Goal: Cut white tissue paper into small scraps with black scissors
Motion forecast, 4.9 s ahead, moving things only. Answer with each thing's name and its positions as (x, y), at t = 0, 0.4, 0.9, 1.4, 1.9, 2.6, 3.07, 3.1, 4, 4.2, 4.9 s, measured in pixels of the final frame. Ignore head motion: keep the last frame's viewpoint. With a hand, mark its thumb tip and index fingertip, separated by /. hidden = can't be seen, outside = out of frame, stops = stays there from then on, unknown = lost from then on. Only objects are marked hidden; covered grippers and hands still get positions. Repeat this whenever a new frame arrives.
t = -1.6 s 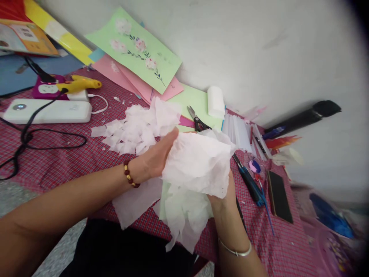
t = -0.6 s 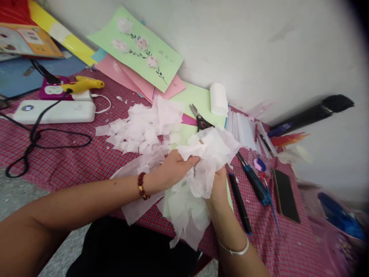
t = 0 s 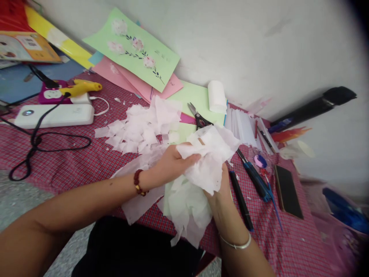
white tissue paper sheet: (204, 163) (203, 160) (206, 150) (192, 163) (194, 170) (191, 171) (193, 174) (192, 174) (194, 176) (193, 176) (188, 178)
left hand: (201, 155)/(199, 158) (195, 146)/(196, 148) (192, 145)/(192, 140) (195, 158)/(184, 161) (194, 158)/(192, 151) (195, 160)/(195, 161) (194, 161)/(194, 163) (195, 163)/(195, 163) (193, 161)/(191, 168) (192, 163)/(191, 168) (190, 160)/(188, 165)
right hand: (205, 158)/(204, 154) (202, 160)/(200, 151) (205, 157)/(204, 157) (198, 162)/(203, 178) (201, 162)/(203, 172) (196, 165)/(204, 178) (201, 161)/(202, 170) (200, 162)/(201, 171) (201, 162)/(203, 165) (199, 163)/(201, 166) (195, 168)/(198, 173)

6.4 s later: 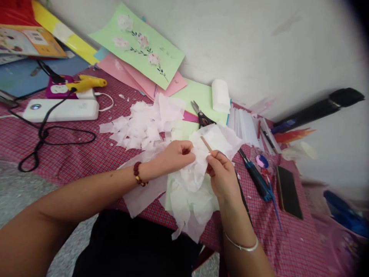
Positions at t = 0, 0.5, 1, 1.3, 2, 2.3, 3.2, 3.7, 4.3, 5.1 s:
white tissue paper sheet: (196, 168) (198, 165) (201, 162) (202, 161) (200, 164) (200, 163) (198, 160) (199, 160) (200, 159) (203, 157)
left hand: (192, 157)/(187, 159) (196, 156)/(190, 158) (201, 152)/(193, 156) (199, 156)/(196, 156) (201, 161)/(198, 164) (201, 160)/(199, 161) (197, 151)/(194, 153) (203, 166)/(206, 153) (196, 156)/(194, 159) (197, 160)/(195, 164)
right hand: (206, 156)/(208, 162) (210, 154)/(212, 160) (206, 155)/(203, 152) (208, 154)/(208, 156) (207, 155)/(213, 161) (209, 154)/(214, 159) (204, 155)/(203, 148) (204, 155)/(203, 148) (203, 155)/(202, 145) (206, 154)/(204, 151)

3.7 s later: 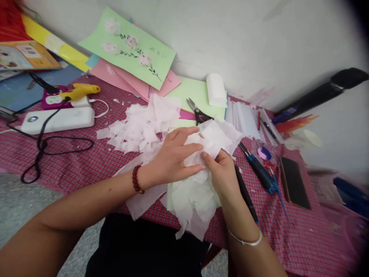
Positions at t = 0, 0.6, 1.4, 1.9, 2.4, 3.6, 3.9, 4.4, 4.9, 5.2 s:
white tissue paper sheet: (197, 158) (198, 157) (201, 155) (194, 158) (198, 166) (196, 171) (194, 168) (195, 169) (193, 174) (193, 172)
left hand: (201, 164)/(203, 150) (194, 154)/(192, 158) (195, 158)/(193, 162) (199, 149)/(180, 152) (191, 161)/(186, 166) (193, 158)/(191, 154) (188, 150)/(186, 154) (192, 157)/(192, 154) (192, 154)/(189, 157) (192, 152)/(188, 154)
right hand: (201, 152)/(201, 146) (201, 153)/(199, 142) (203, 152)/(202, 148) (200, 158)/(202, 161) (201, 158)/(199, 155) (200, 156)/(197, 160) (200, 159)/(197, 162) (200, 159)/(201, 164) (199, 162)/(198, 165) (198, 163)/(197, 165)

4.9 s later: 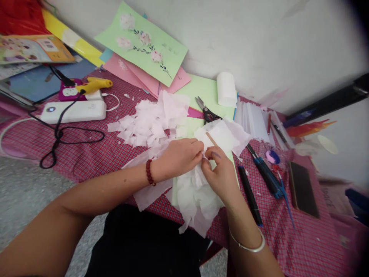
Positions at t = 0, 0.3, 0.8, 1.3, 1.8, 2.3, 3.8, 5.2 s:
white tissue paper sheet: (199, 172) (199, 170) (201, 162) (204, 168) (200, 167) (204, 167) (202, 167) (201, 161)
left hand: (199, 152)/(196, 154) (200, 149)/(195, 152) (197, 142)/(189, 152) (202, 151)/(197, 155) (195, 146)/(195, 150) (201, 155)/(194, 157) (207, 153)/(205, 156) (207, 152)/(202, 158)
right hand: (206, 160)/(205, 163) (205, 161)/(204, 163) (208, 158)/(207, 157) (217, 154)/(214, 154) (214, 157)/(211, 157) (216, 151)/(218, 164) (210, 154)/(212, 161) (205, 156)/(207, 164)

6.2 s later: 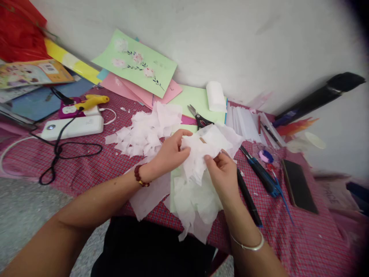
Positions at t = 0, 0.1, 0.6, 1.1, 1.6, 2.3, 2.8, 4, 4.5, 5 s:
white tissue paper sheet: (198, 157) (202, 152) (205, 152) (194, 153) (202, 158) (195, 161) (198, 163) stops
left hand: (187, 150)/(191, 137) (183, 148)/(191, 136) (185, 153)/(191, 138) (192, 144)/(181, 146) (194, 156)/(203, 137) (193, 157)/(190, 161) (194, 160)/(196, 161) (189, 159)/(195, 154) (191, 161)/(194, 159) (192, 164)/(192, 166)
right hand: (205, 156)/(204, 155) (209, 154)/(208, 152) (214, 151)/(213, 150) (200, 164)/(197, 159) (201, 158)/(202, 157) (199, 157)/(202, 163) (202, 154)/(204, 163) (201, 161)/(199, 158) (201, 156)/(199, 155) (198, 158)/(197, 157)

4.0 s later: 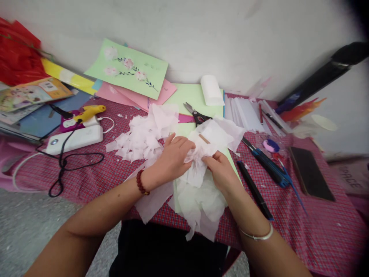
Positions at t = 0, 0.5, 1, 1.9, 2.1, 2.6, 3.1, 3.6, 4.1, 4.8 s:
white tissue paper sheet: (198, 158) (199, 160) (199, 161) (205, 154) (210, 150) (209, 145) (207, 147) (204, 157) (206, 151) (205, 151)
left hand: (189, 158)/(194, 152) (191, 160)/(194, 158) (193, 162)/(192, 164) (193, 160)/(195, 166) (189, 160)/(197, 161) (198, 155)/(196, 149) (192, 156)/(193, 159) (193, 154)/(195, 156) (197, 159)/(194, 162) (200, 156)/(189, 161)
right hand: (200, 159)/(198, 156) (200, 154)/(199, 152) (197, 156)/(197, 155) (200, 152)/(199, 146) (208, 147)/(207, 140) (200, 155)/(199, 147) (198, 154)/(199, 142) (206, 148)/(207, 139) (206, 149)/(206, 142) (204, 150)/(204, 142)

